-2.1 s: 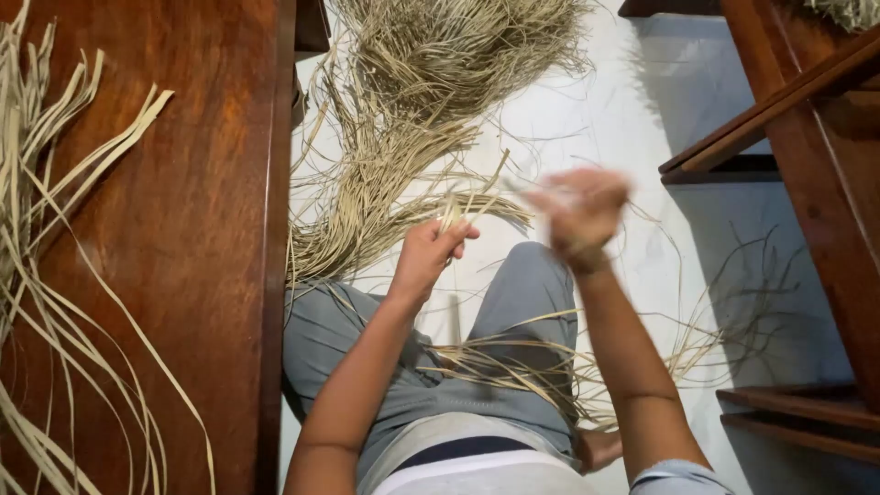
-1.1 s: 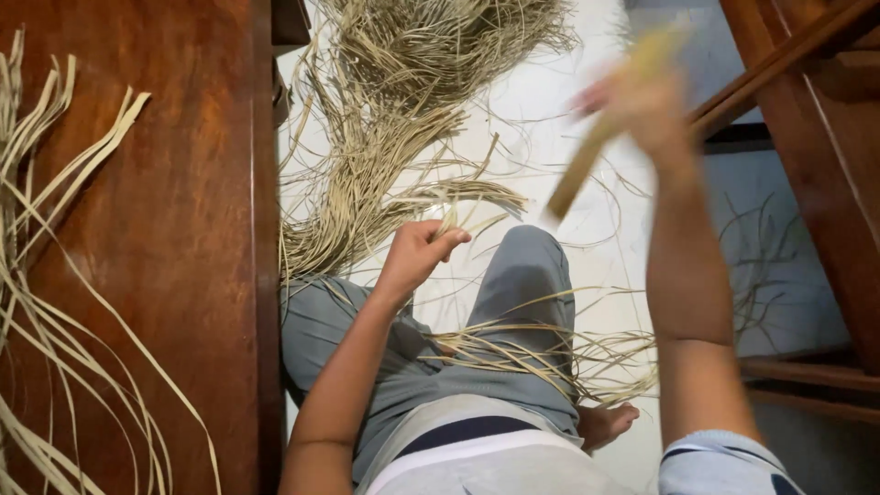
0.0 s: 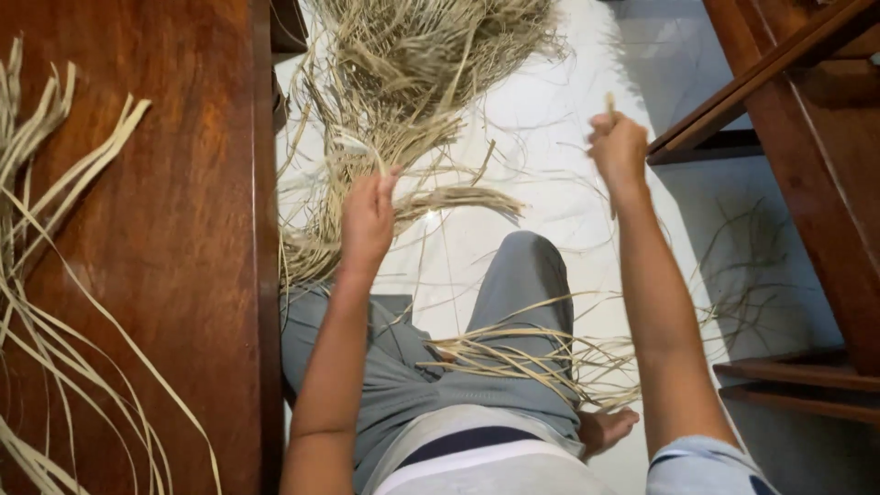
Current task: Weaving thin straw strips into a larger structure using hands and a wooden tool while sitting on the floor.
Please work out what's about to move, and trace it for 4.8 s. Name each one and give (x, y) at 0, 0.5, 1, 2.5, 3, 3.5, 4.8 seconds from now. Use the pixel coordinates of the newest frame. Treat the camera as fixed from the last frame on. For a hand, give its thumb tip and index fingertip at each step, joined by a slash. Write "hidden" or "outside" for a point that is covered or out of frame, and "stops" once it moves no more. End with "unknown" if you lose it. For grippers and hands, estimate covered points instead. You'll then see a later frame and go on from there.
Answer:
flat bamboo stick tool: (612, 154) (545, 233) (777, 330) (546, 229) (641, 217) (846, 190) (493, 167)
small bunch of straw strips: (399, 165) (505, 225) hidden (476, 187) (577, 206) (816, 253) (453, 160)
left hand: (394, 179)/(399, 175) (492, 243)/(497, 251) (408, 342)/(414, 343) (425, 202)/(433, 192) (362, 199)/(363, 201) (396, 222)/(393, 211) (455, 181)/(457, 184)
right hand: (593, 122)/(594, 130) (552, 182)/(533, 194) (752, 345)/(770, 339) (528, 195)/(526, 201) unknown

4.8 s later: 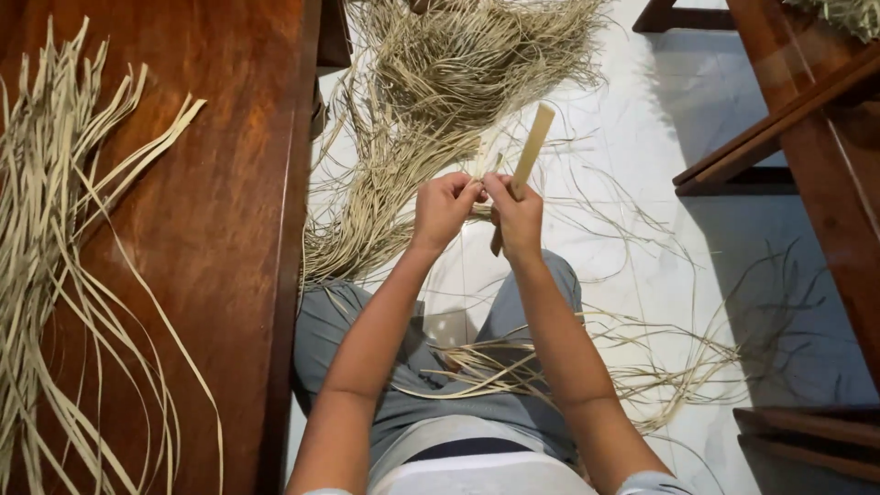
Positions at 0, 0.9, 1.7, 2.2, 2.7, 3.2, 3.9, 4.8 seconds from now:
flat bamboo stick tool: (521, 176) (532, 171) (522, 165) (571, 147) (486, 180) (496, 176) (551, 145) (619, 158)
small bunch of straw strips: (481, 168) (485, 164) (488, 173) (493, 180) (475, 203) (482, 202) (483, 193) (497, 202)
left hand: (482, 189)/(484, 192) (485, 181)/(487, 184) (482, 189)/(492, 201) (487, 197)/(489, 213) (482, 217)/(480, 220) (483, 211)/(482, 220) (461, 214)/(473, 235) (475, 208)/(478, 211)
right hand: (485, 176)/(488, 183) (493, 179)/(496, 177) (493, 186)/(499, 183) (536, 152)/(527, 175) (472, 183)/(495, 203) (478, 179)/(497, 200) (533, 144)/(542, 174) (572, 162)/(559, 164)

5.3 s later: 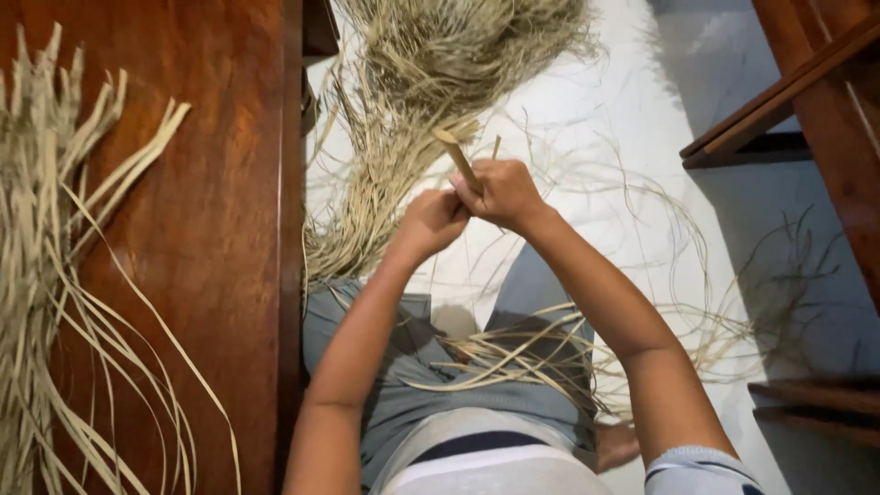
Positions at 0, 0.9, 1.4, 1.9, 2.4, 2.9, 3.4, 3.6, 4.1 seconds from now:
flat bamboo stick tool: (467, 172) (614, 185) (503, 190) (511, 170) (600, 189) (771, 133) (532, 176) (533, 135) (622, 173)
small bunch of straw strips: (459, 201) (466, 206) (489, 211) (488, 204) (498, 226) (421, 136) (482, 176) (483, 170) (421, 210)
left hand: (470, 215)/(457, 218) (371, 228)/(388, 248) (489, 228)/(485, 223) (487, 212)/(481, 224) (429, 260)/(436, 285) (419, 157)/(430, 159) (480, 187)/(486, 203) (479, 180)/(488, 199) (240, 238)/(253, 286)
right hand: (451, 180)/(483, 196) (598, 182)/(612, 199) (485, 200)/(508, 197) (479, 174)/(504, 198) (582, 186)/(596, 206) (754, 80)/(748, 55) (481, 173)/(481, 182) (481, 142)/(488, 154) (610, 167)/(605, 189)

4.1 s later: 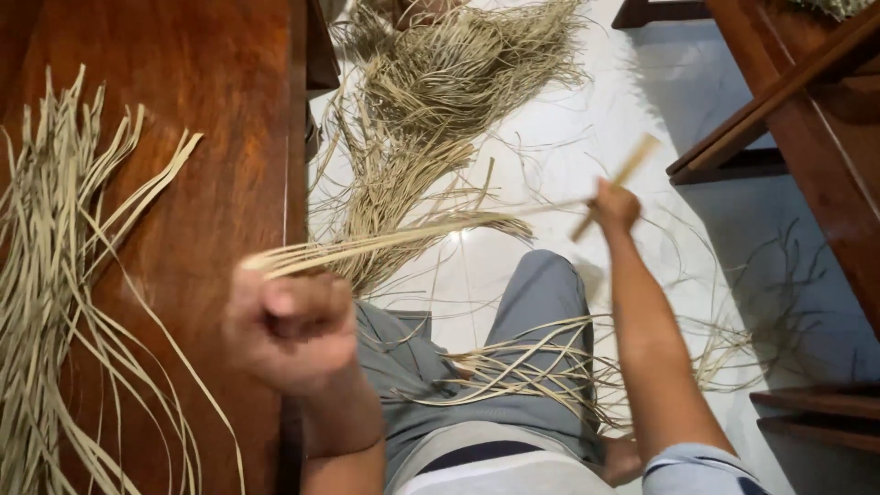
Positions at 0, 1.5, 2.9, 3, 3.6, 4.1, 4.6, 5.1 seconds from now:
flat bamboo stick tool: (613, 188) (605, 187) (522, 161) (556, 165) (570, 160) (486, 171) (501, 166) (674, 211)
small bunch of straw strips: (419, 234) (503, 194) (495, 197) (506, 199) (460, 153) (468, 187) (484, 198) (480, 192)
left hand: (249, 271)/(262, 316) (419, 196)/(427, 198) (448, 204)/(446, 205) (426, 200)/(425, 201) (410, 170)/(406, 184) (466, 199)/(466, 201) (476, 214)/(470, 222) (309, 166)/(303, 177)
right hand: (601, 183)/(598, 205) (598, 184)/(607, 206) (519, 157)/(534, 174) (550, 162)/(563, 179) (556, 160)/(559, 166) (466, 178)/(476, 207) (488, 174)/(509, 183) (669, 210)/(673, 224)

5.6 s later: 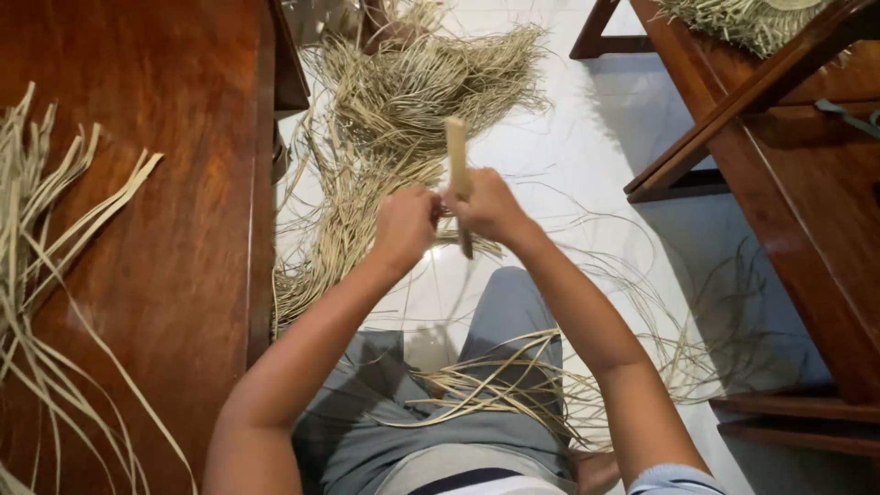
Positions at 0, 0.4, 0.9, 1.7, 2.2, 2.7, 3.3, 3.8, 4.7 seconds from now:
flat bamboo stick tool: (459, 187) (457, 184) (628, 210) (456, 177) (543, 171) (608, 230) (440, 177) (535, 173) (433, 162)
small bunch of straw strips: (440, 203) (444, 207) (457, 210) (440, 194) (479, 216) (444, 187) (424, 191) (461, 216) (413, 175)
left hand: (438, 217)/(435, 217) (443, 218)/(437, 225) (297, 220)/(306, 215) (438, 216)/(436, 209) (423, 244)/(415, 260) (261, 166)/(263, 184) (424, 218)/(420, 215) (397, 247)/(394, 254) (410, 188)/(410, 191)
right hand: (447, 199)/(456, 208) (439, 193)/(469, 210) (627, 206)/(626, 221) (435, 182)/(455, 211) (532, 169)/(542, 186) (610, 219)/(614, 234) (421, 180)/(446, 204) (528, 172)/(537, 187) (410, 167)/(441, 184)

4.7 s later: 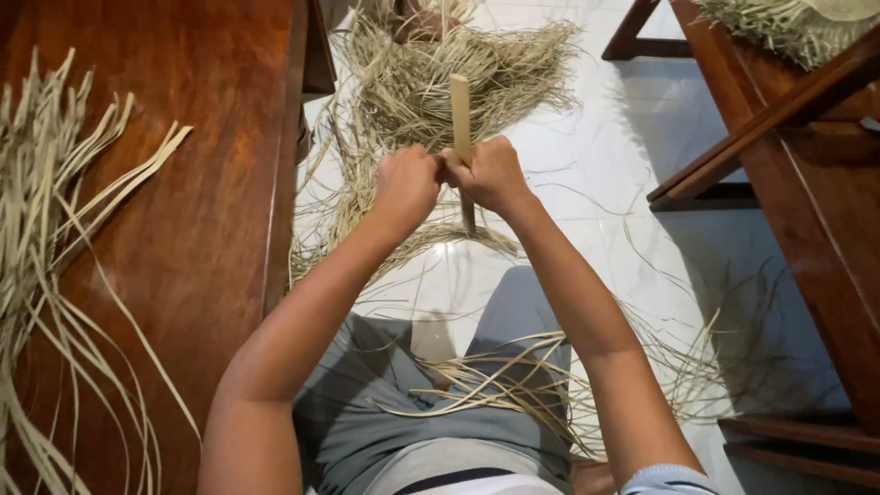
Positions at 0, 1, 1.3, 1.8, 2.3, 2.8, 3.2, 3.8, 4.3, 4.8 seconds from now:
flat bamboo stick tool: (463, 154) (556, 192) (514, 175) (501, 184) (572, 239) (709, 331) (558, 246) (550, 223) (654, 247) (490, 231)
small bunch of straw strips: (441, 165) (442, 204) (446, 177) (466, 190) (485, 213) (409, 219) (446, 194) (482, 239) (450, 234) (462, 235)
left hand: (436, 179)/(435, 181) (290, 214)/(305, 213) (368, 194)/(393, 213) (494, 219)/(490, 213) (419, 195)/(409, 208) (404, 231)/(401, 215) (467, 205)/(470, 208) (485, 250)/(480, 273) (460, 248)/(458, 260) (480, 251)/(469, 267)
right hand: (441, 156)/(469, 176) (549, 191)/(551, 208) (500, 175)/(519, 200) (487, 193)/(507, 201) (552, 233)/(558, 245) (706, 323)/(714, 332) (532, 238)/(531, 237) (536, 201)/(526, 198) (620, 233)/(636, 254) (462, 229)/(487, 238)

